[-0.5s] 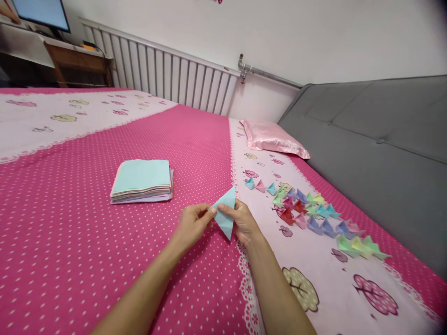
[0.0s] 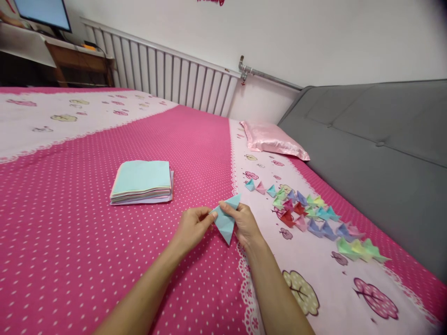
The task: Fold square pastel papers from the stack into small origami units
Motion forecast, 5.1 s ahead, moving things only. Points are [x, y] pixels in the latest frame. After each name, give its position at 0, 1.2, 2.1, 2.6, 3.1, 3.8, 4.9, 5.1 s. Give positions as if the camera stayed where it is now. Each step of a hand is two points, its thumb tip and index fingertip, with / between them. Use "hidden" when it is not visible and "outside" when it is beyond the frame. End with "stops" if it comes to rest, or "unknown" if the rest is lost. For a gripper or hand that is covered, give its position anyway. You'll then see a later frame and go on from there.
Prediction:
light blue folded origami paper: [227, 219] [217, 209] [218, 210] [221, 214] [225, 216] [225, 212] [217, 211] [210, 212]
left hand: [218, 213]/[212, 226] [207, 202]/[212, 210] [208, 202]/[212, 210] [210, 202]/[212, 215] [215, 204]/[222, 207] [233, 227]/[223, 202] [211, 211]/[217, 196] [213, 206]/[212, 195]
right hand: [221, 204]/[221, 207] [232, 196]/[223, 193] [227, 200]/[223, 197] [219, 210]/[218, 199] [213, 212]/[208, 202] [222, 209]/[220, 199] [225, 208]/[213, 196] [221, 214]/[208, 196]

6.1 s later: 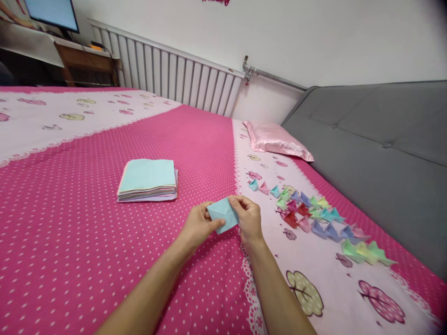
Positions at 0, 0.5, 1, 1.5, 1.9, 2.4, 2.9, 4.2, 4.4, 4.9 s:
light blue folded origami paper: [223, 214] [223, 211] [220, 204] [216, 218] [210, 211] [210, 213] [215, 217] [219, 209] [218, 207] [221, 205]
left hand: [231, 221]/[225, 211] [230, 226]/[230, 212] [227, 212]/[221, 203] [219, 204]/[218, 208] [208, 197]/[208, 202] [210, 198]/[209, 207] [216, 201]/[217, 211] [216, 199]/[222, 203] stops
right hand: [231, 197]/[229, 199] [233, 195]/[231, 200] [225, 200]/[222, 203] [217, 212]/[217, 214] [219, 227]/[221, 188] [221, 220]/[218, 208] [217, 215]/[216, 212] [232, 199]/[234, 194] [237, 195]/[235, 193] [223, 205]/[223, 200]

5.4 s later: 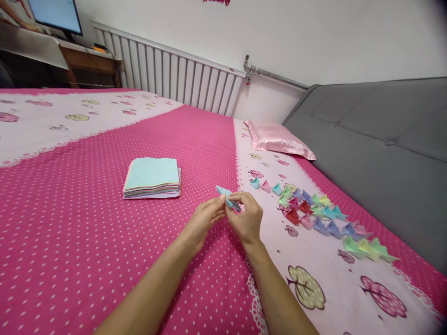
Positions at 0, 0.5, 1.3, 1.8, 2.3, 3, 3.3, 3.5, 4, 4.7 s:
light blue folded origami paper: [228, 198] [207, 201] [212, 215] [216, 215] [219, 211] [218, 211] [218, 211] [217, 210] [213, 207] [217, 210]
left hand: [226, 196]/[234, 202] [204, 196]/[211, 194] [213, 205]/[217, 205] [212, 193]/[225, 205] [224, 209]/[230, 210] [219, 202]/[223, 209] [219, 202]/[222, 210] [216, 202]/[219, 209] [211, 199]/[215, 202] [219, 202]/[225, 208]
right hand: [230, 202]/[227, 200] [216, 219]/[217, 195] [227, 213]/[218, 208] [220, 210]/[220, 209] [221, 205]/[228, 195] [228, 199]/[226, 202] [229, 200]/[226, 199] [231, 199]/[226, 196] [226, 209]/[220, 200] [223, 205]/[224, 202]

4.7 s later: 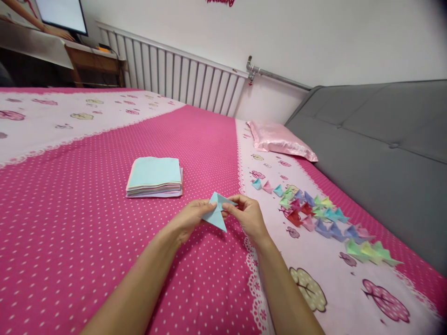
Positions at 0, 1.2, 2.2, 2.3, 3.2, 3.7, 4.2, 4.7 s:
light blue folded origami paper: [218, 210] [215, 214] [218, 203] [216, 205] [231, 212] [235, 212] [228, 215] [232, 203]
left hand: [220, 202]/[226, 209] [216, 197]/[216, 207] [217, 200]/[220, 201] [217, 202]/[216, 203] [219, 207]/[221, 210] [228, 209]/[226, 208] [226, 210]/[226, 207] [234, 211]/[231, 209]
right hand: [224, 205]/[225, 202] [231, 198]/[229, 196] [221, 209]/[221, 197] [220, 210]/[220, 199] [226, 207]/[228, 204] [226, 210]/[232, 194] [231, 210]/[227, 208] [237, 201]/[235, 200]

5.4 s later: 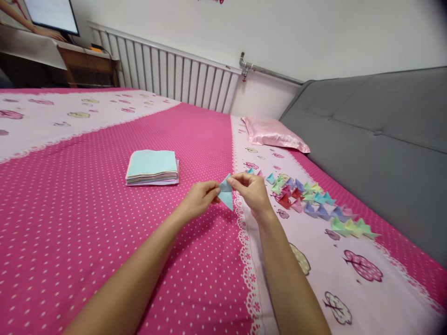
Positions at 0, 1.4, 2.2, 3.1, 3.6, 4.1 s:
light blue folded origami paper: [226, 193] [216, 185] [215, 183] [216, 183] [221, 191] [219, 191]
left hand: [222, 190]/[224, 197] [214, 184]/[217, 186] [212, 182]/[215, 184] [212, 182]/[216, 183] [218, 182]/[219, 183] [223, 191]/[232, 186]
right hand: [229, 180]/[228, 180] [222, 183]/[223, 179] [220, 189]/[222, 181] [222, 187]/[221, 179] [218, 188]/[219, 178] [223, 185]/[219, 178]

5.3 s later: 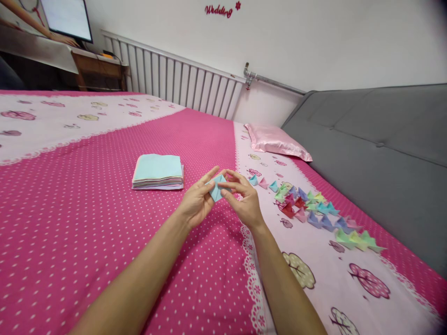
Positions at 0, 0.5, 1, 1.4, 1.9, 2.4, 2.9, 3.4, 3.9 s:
light blue folded origami paper: [217, 188] [225, 195] [228, 194] [229, 193] [228, 193] [231, 192] [233, 193] [228, 199] [225, 191]
left hand: [217, 181]/[219, 166] [228, 188]/[228, 170] [238, 201]/[237, 203] [237, 201]/[236, 202] [238, 202]/[232, 208] [239, 204]/[236, 209] [240, 206]/[237, 212] [229, 190]/[226, 196] [224, 184]/[225, 187]
right hand: [226, 190]/[220, 183] [228, 188]/[227, 185] [234, 184]/[234, 185] [234, 184]/[233, 185] [229, 188]/[232, 197] [235, 182]/[233, 188] [237, 180]/[236, 190] [229, 187]/[226, 189] [231, 187]/[228, 188]

